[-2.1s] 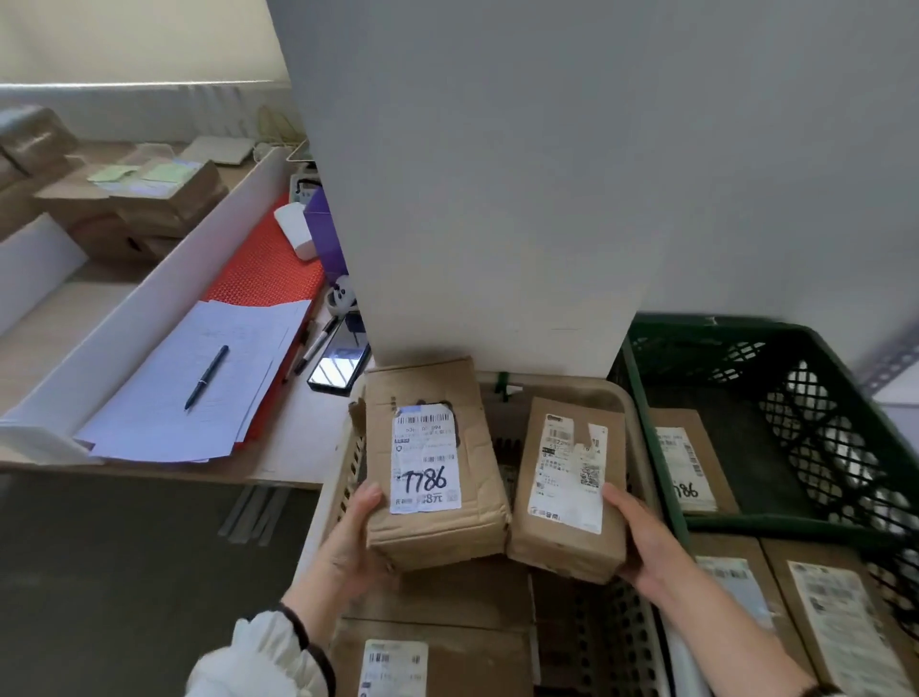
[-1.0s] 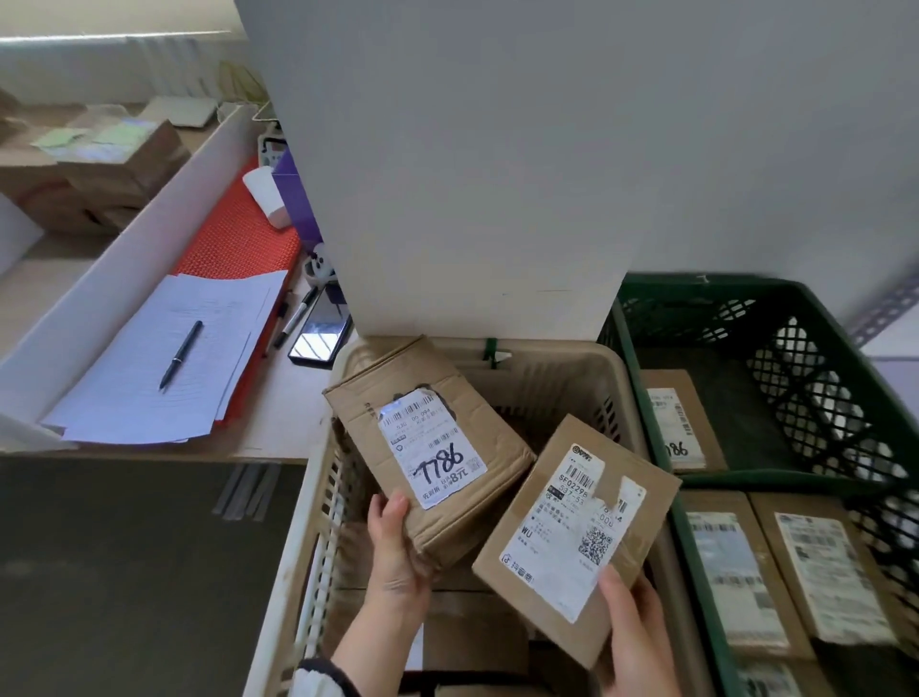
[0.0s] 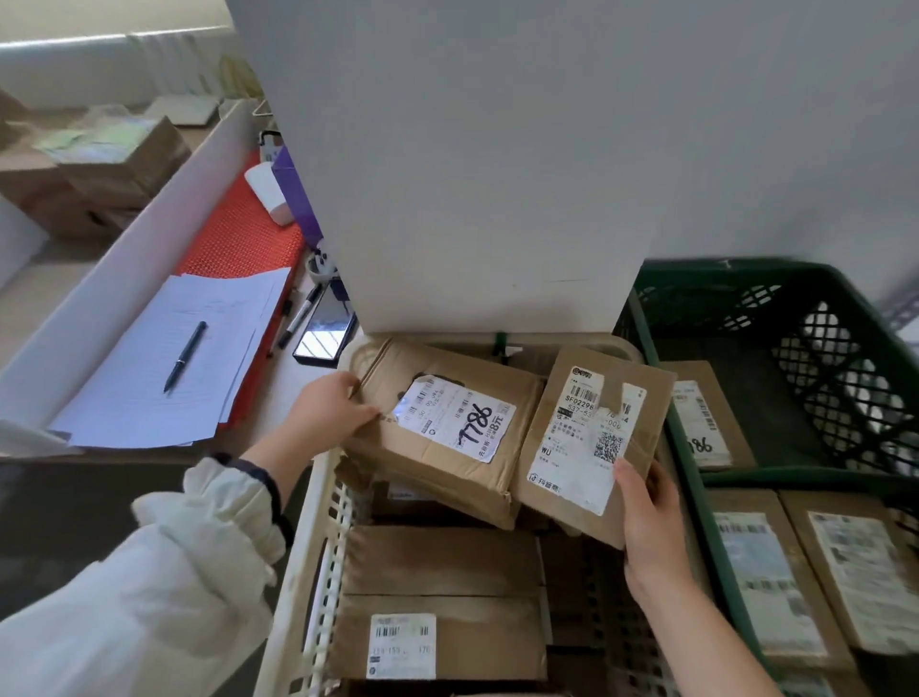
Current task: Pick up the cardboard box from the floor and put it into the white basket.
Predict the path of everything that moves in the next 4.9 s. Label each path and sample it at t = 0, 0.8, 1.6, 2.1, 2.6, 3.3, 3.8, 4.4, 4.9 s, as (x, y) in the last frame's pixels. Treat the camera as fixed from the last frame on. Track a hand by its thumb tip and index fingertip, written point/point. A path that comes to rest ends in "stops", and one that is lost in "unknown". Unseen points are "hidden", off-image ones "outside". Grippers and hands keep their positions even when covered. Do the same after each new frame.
small cardboard box with torn label: (593, 443) (575, 441) (589, 469) (575, 483) (562, 453) (567, 461) (574, 469) (574, 469) hidden
left hand: (380, 406)/(359, 379) (396, 443)/(374, 432) (463, 498)/(456, 494) (565, 538)/(533, 489) (538, 502)/(523, 507) (531, 481)/(518, 495) unknown
right hand: (612, 459)/(634, 446) (554, 458)/(626, 442) (580, 491)/(653, 465) (615, 486)/(618, 478) (579, 499)/(597, 488) (569, 472)/(621, 488) unknown

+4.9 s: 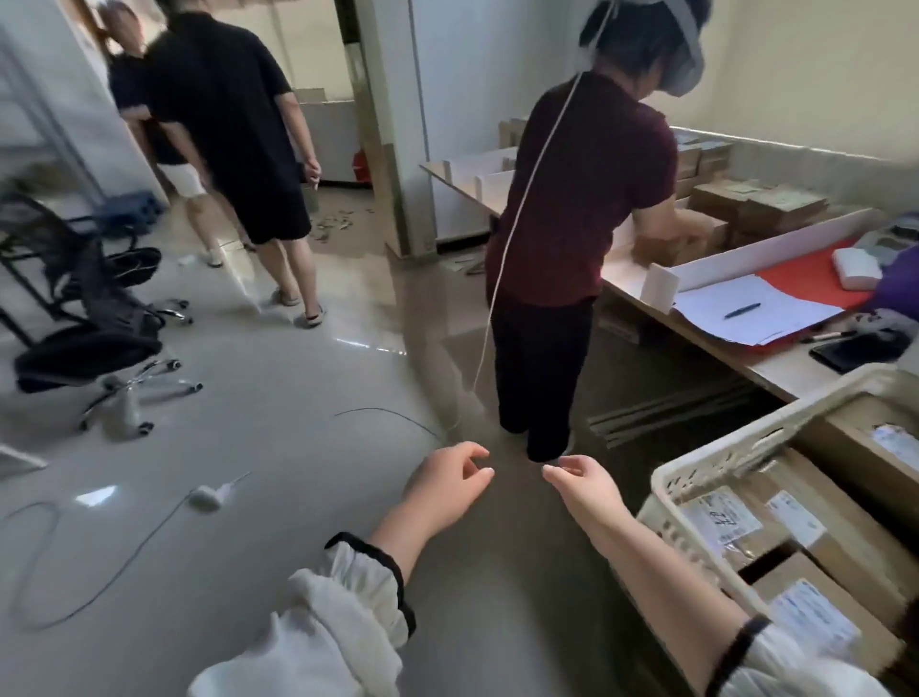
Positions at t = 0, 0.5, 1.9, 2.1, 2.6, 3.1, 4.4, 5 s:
left hand: (489, 467)/(486, 451) (130, 650)/(125, 640) outside outside outside outside outside outside
right hand: (544, 465)/(559, 455) (207, 592)/(229, 579) outside outside outside outside outside outside

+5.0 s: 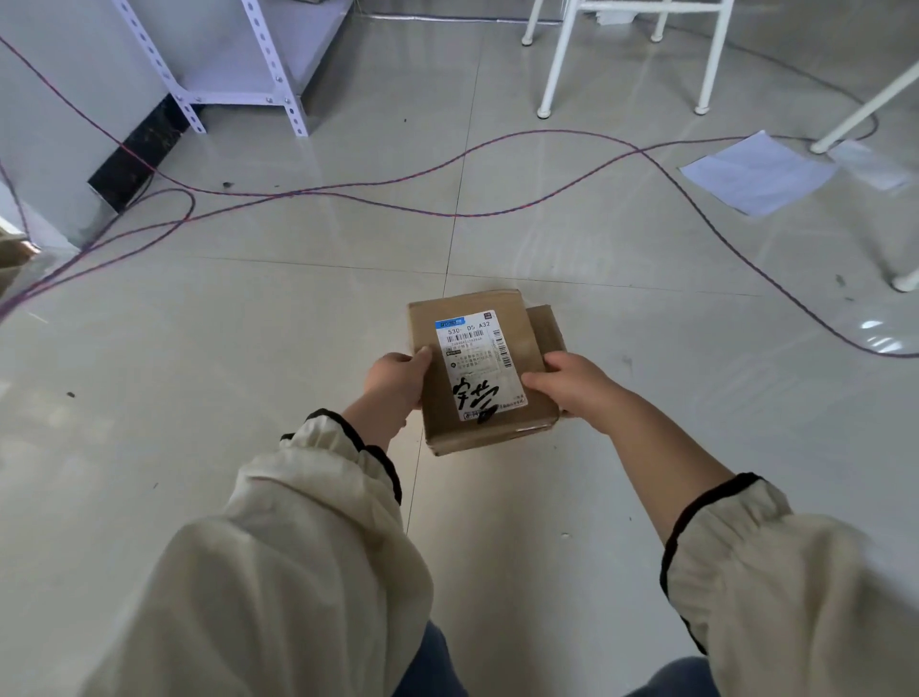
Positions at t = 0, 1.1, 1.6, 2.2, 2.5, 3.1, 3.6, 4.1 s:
cardboard box with blue-tagged scribbled label: (481, 369) (508, 324) hidden hidden hidden hidden hidden hidden
left hand: (427, 347)/(426, 367) (444, 334)/(451, 323) unknown
right hand: (521, 374)/(523, 375) (556, 357)/(549, 355) unknown

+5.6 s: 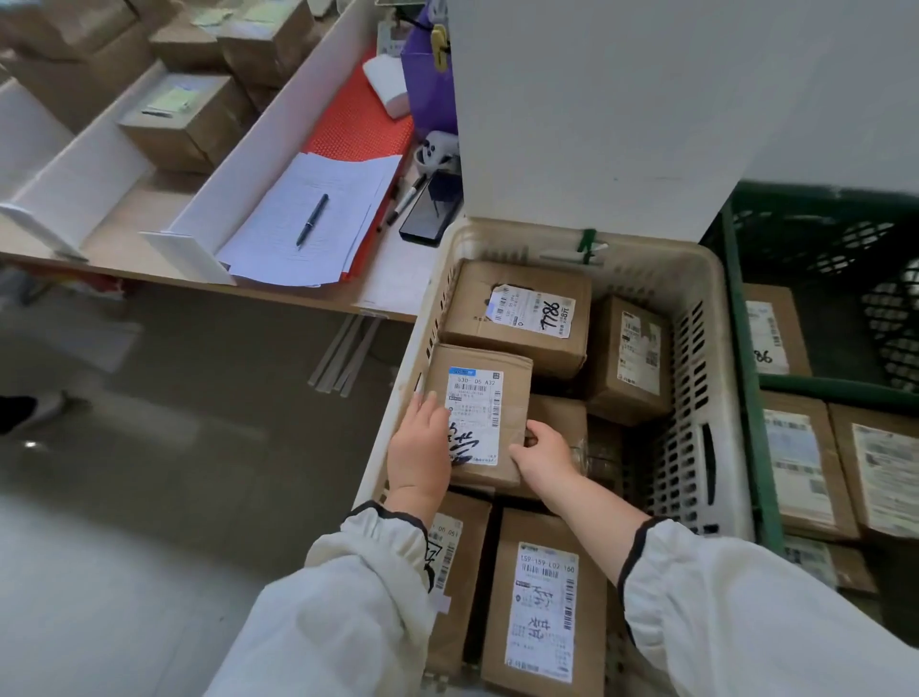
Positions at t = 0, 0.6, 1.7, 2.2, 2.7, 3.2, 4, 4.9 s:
cardboard box with blue-tagged scribbled label: (474, 417) (469, 409) (477, 392) stops
left hand: (446, 455)/(444, 433) (457, 447)/(462, 426) outside unknown
right hand: (511, 444)/(522, 421) (515, 450)/(536, 416) outside unknown

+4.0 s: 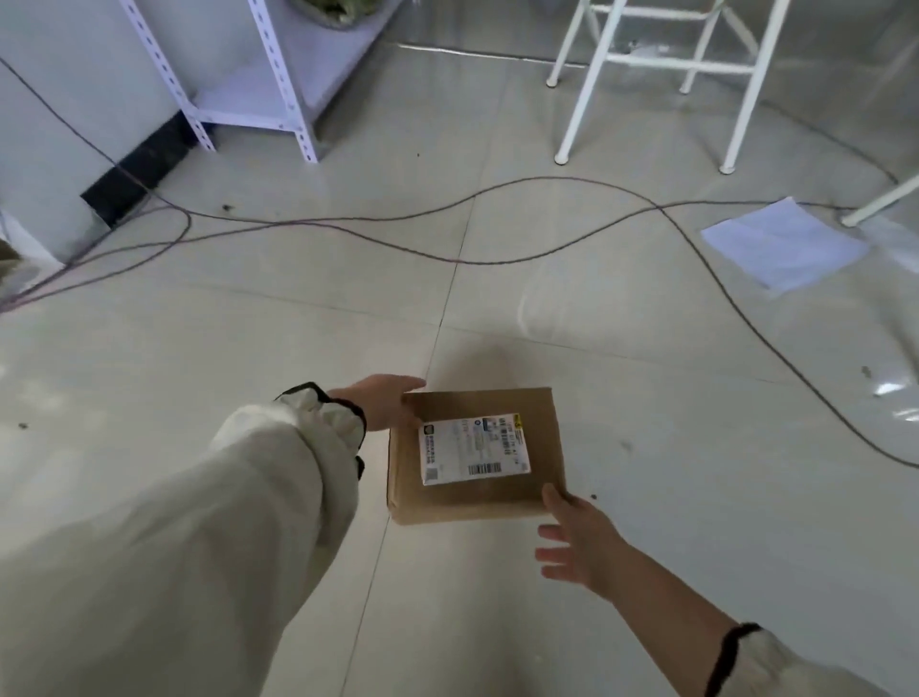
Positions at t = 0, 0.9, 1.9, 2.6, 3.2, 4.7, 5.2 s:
cardboard box with yellow-tagged label: (475, 453) (483, 471) outside hidden hidden hidden hidden
left hand: (424, 419)/(423, 385) (456, 455)/(439, 433) unknown
right hand: (539, 488)/(550, 497) (531, 456)/(520, 447) unknown

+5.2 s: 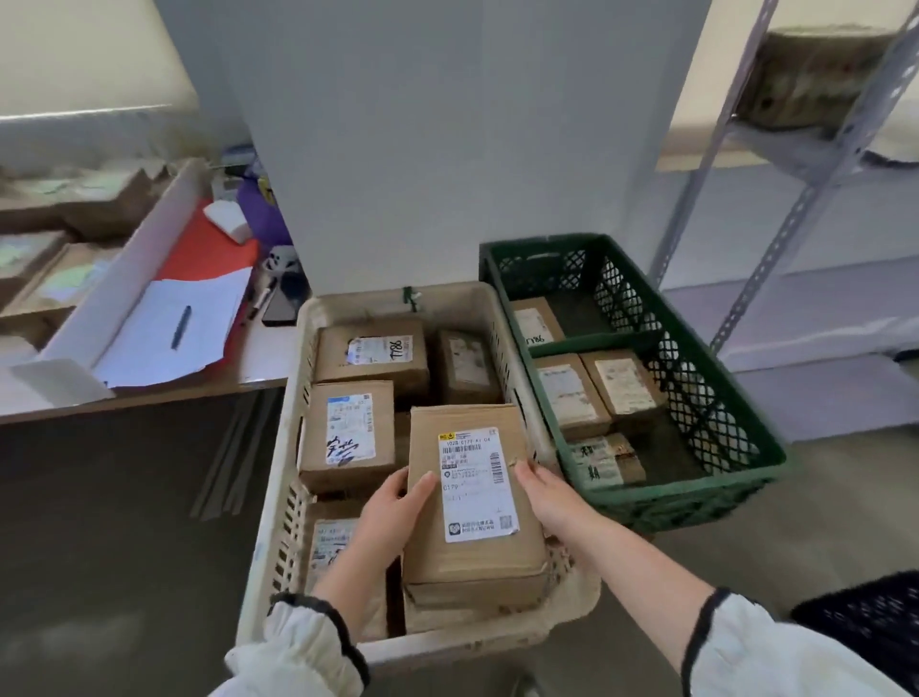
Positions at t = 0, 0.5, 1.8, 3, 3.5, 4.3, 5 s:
cardboard box with yellow-tagged label: (472, 499) (448, 552) (435, 543) stops
left hand: (433, 473)/(416, 467) (417, 533)/(398, 527) (352, 554)/(358, 520) (371, 427)/(350, 405) (368, 436)/(352, 417) stops
right hand: (518, 454)/(520, 454) (480, 504)/(483, 497) (484, 485)/(493, 488) (467, 365)/(473, 381) (454, 365)/(463, 391) (432, 377)/(440, 392) (439, 383)/(463, 379)

